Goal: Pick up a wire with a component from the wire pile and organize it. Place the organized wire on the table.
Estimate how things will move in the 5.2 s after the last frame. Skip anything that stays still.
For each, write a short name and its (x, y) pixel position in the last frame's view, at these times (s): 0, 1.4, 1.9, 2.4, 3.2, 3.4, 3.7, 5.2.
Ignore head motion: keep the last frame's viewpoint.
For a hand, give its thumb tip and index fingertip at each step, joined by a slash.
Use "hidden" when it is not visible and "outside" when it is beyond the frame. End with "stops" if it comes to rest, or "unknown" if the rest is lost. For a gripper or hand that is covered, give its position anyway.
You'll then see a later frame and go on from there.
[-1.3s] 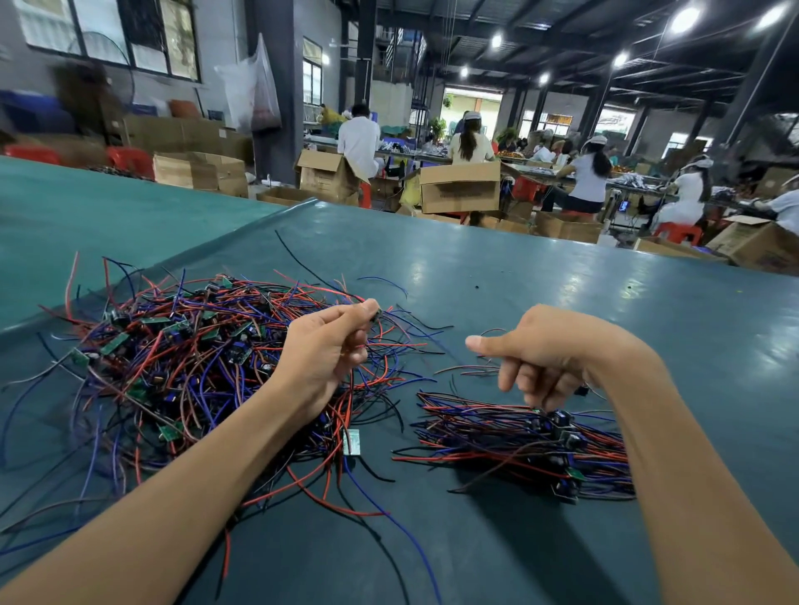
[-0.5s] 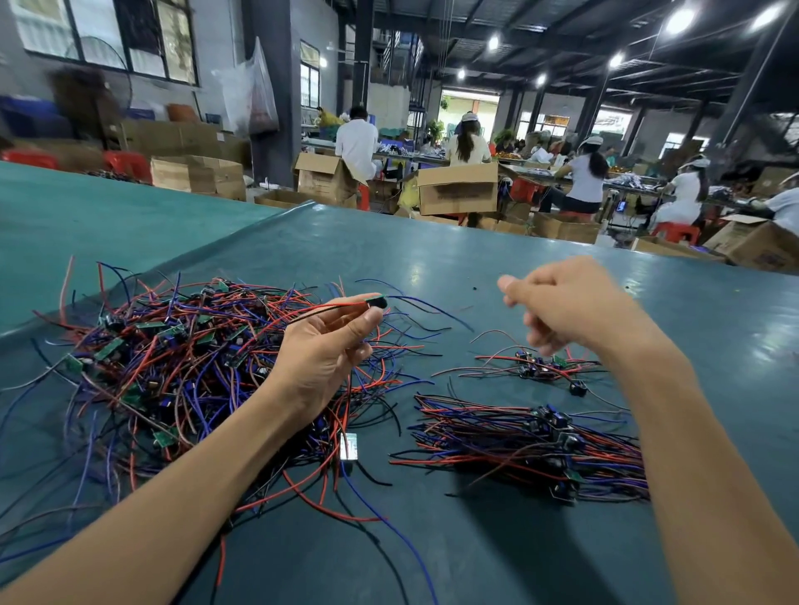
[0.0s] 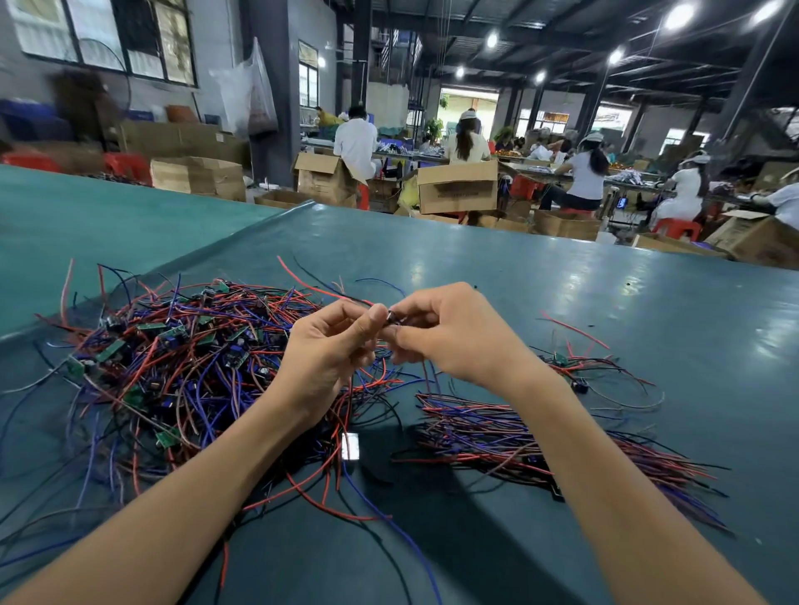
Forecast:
small circuit board with red, black and blue wires: hidden hidden hidden (323, 285) (411, 312) (432, 299) (439, 328) (458, 411)
left hand: (383, 310)/(379, 324) (415, 344)/(411, 329) (303, 334)/(293, 334) (337, 288)/(324, 261) (418, 328)/(392, 286) (415, 329)/(419, 329) (433, 327)/(440, 329) (477, 387)/(476, 419)
right hand: (385, 331)/(385, 329) (627, 293)/(634, 290) (401, 384)/(421, 387) (411, 372)/(433, 394) (413, 296)/(402, 302) (435, 284)/(429, 289) (441, 295)/(445, 297) (466, 291)/(480, 311)

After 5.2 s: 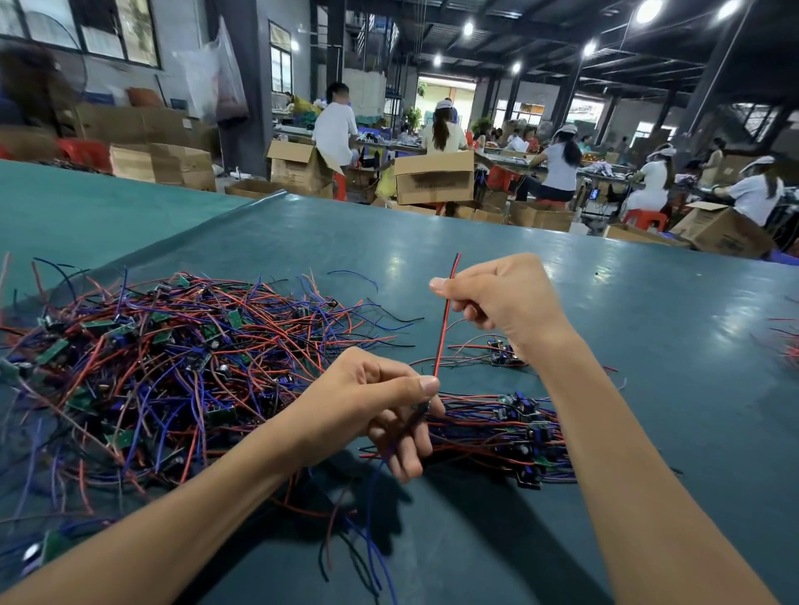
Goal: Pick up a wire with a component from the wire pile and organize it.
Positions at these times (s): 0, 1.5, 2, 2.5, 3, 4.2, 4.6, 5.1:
small circuit board with red, black and blue wires: (423, 404) (352, 305) (335, 320) (304, 309) (318, 305) (388, 321) (390, 317) (481, 306)
left hand: (439, 380)/(440, 412) (346, 287)/(380, 307) (325, 292)/(352, 319) (293, 289)/(324, 304) (308, 281)/(338, 302) (373, 327)/(383, 325) (373, 316)/(380, 319) (345, 303)/(349, 307)
right hand: (432, 284)/(446, 303) (353, 320)/(355, 354) (348, 364)/(352, 384) (356, 374)/(385, 402) (378, 354)/(415, 420) (365, 339)/(375, 307) (381, 332)/(385, 324) (471, 317)/(464, 313)

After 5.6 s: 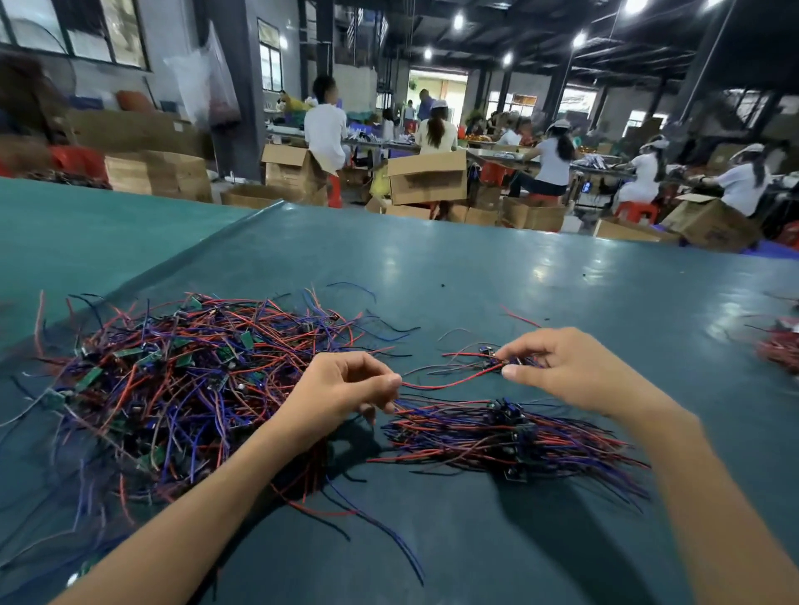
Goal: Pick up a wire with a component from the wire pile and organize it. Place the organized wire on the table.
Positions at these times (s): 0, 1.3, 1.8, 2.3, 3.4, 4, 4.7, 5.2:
small circuit board with red, black and blue wires: hidden hidden hidden hidden (405, 379) (416, 382) (415, 381) (424, 395)
left hand: (398, 379)/(393, 386) (327, 321)/(325, 307) (265, 346)/(264, 345) (253, 357)/(247, 344) (403, 381)/(414, 369) (422, 390)/(417, 371) (420, 387)/(423, 403) (428, 400)/(426, 415)
right hand: (502, 371)/(498, 366) (562, 427)/(560, 421) (569, 428)/(565, 419) (571, 429)/(567, 420) (412, 381)/(408, 382) (422, 376)/(414, 371) (425, 341)/(420, 361) (456, 297)/(450, 312)

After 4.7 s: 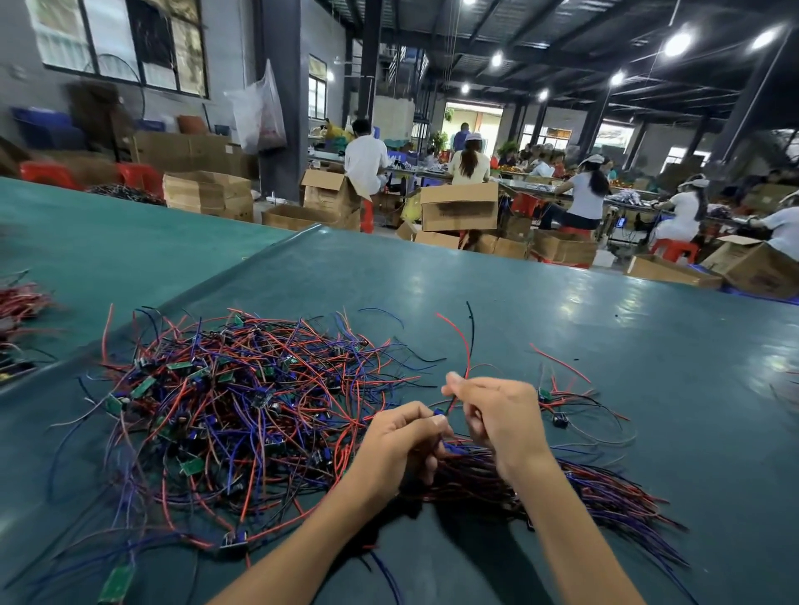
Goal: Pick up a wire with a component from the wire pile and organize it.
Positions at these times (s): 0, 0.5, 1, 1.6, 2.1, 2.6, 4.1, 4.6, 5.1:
small circuit board with red, black and blue wires: (439, 417) (447, 431) (439, 420) (409, 380) (435, 407) (449, 432) (529, 422) (522, 453) (527, 453)
left hand: (445, 423)/(446, 440) (451, 437)/(448, 452) (446, 423)/(446, 438) (422, 396)/(432, 381) (440, 414)/(425, 406) (447, 434)/(449, 437) (437, 424)/(442, 415) (461, 441)/(449, 442) (457, 430)/(449, 439)
right hand: (451, 377)/(445, 397) (484, 335)/(477, 349) (498, 318)/(479, 324) (405, 375)/(404, 397) (419, 393)/(428, 405) (478, 327)/(472, 337) (531, 416)/(527, 425) (534, 459)/(528, 448) (586, 463)/(580, 468)

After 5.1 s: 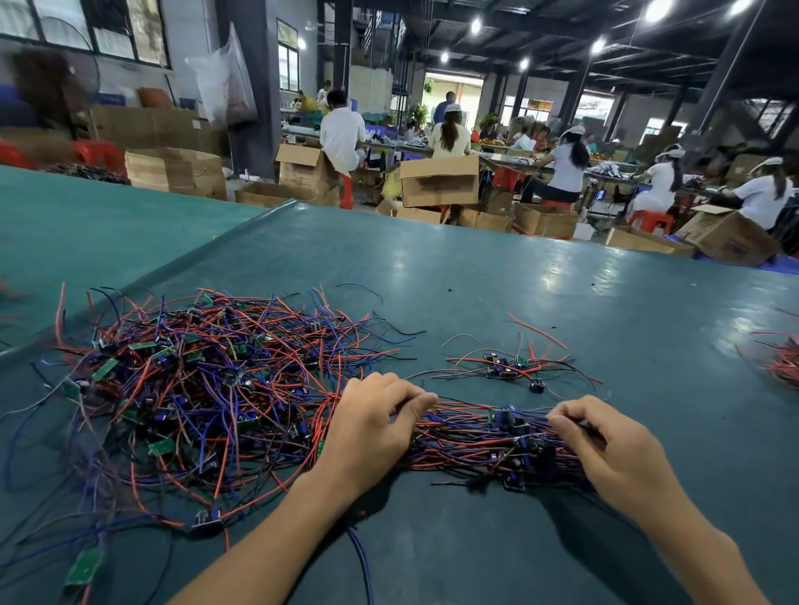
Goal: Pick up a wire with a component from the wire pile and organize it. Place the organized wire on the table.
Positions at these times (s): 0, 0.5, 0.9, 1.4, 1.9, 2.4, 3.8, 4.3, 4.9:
small circuit board with red, black and blue wires: (503, 417) (492, 397) (510, 412) (513, 414) (510, 414) hidden hidden hidden hidden
small circuit board with red, black and blue wires: hidden hidden hidden hidden hidden hidden hidden (329, 318) (329, 277)
left hand: (433, 398)/(426, 407) (418, 375)/(422, 393) (435, 404)/(440, 392) (441, 406)/(442, 396) (443, 414)/(441, 384) (324, 317)/(322, 316) (320, 339)/(311, 330) (304, 335)/(311, 324) (328, 281)/(322, 278)
right hand: (559, 423)/(554, 428) (543, 421)/(547, 430) (572, 421)/(574, 429) (579, 425)/(579, 431) (589, 428)/(585, 418) (441, 374)/(433, 364) (402, 418)/(394, 408) stops

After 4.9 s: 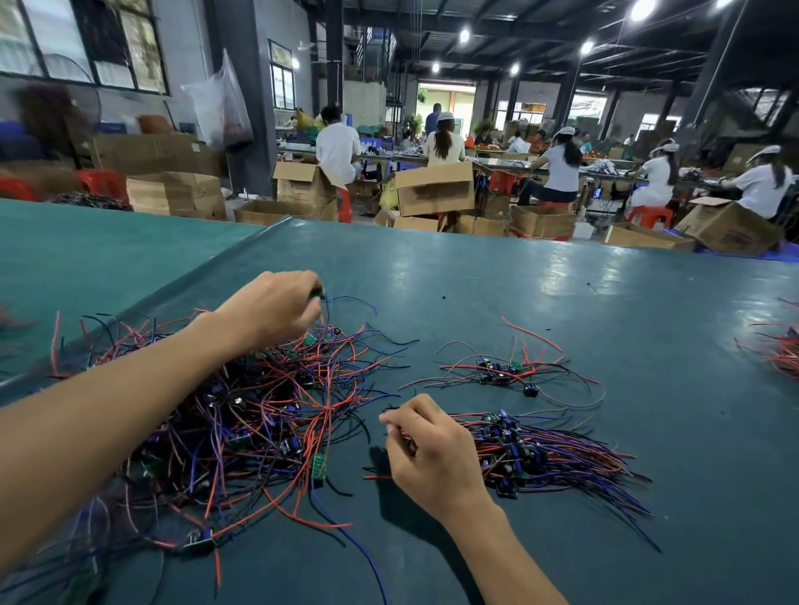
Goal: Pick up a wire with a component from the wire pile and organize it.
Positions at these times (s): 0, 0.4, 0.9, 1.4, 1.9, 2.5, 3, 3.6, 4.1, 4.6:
small circuit board with red, black and blue wires: (317, 293) (341, 260) (408, 402) (411, 393) (406, 405) (397, 423) (403, 431) (387, 448) (382, 472) (417, 403)
left hand: (317, 297)/(311, 294) (338, 263)/(357, 263) (419, 394)/(435, 409) (403, 393)/(414, 406) (378, 394)/(400, 395) (393, 391)/(407, 392) (395, 393)/(409, 399) (375, 376)/(388, 405) (355, 375)/(372, 370) (401, 394)/(402, 431)
right hand: (394, 426)/(386, 418) (399, 420)/(392, 412) (412, 394)/(415, 369) (415, 387)/(413, 387) (403, 403)/(397, 399) (387, 410)/(384, 419) (398, 414)/(406, 440) (379, 429)/(367, 452) (371, 448)/(357, 473) (420, 384)/(400, 384)

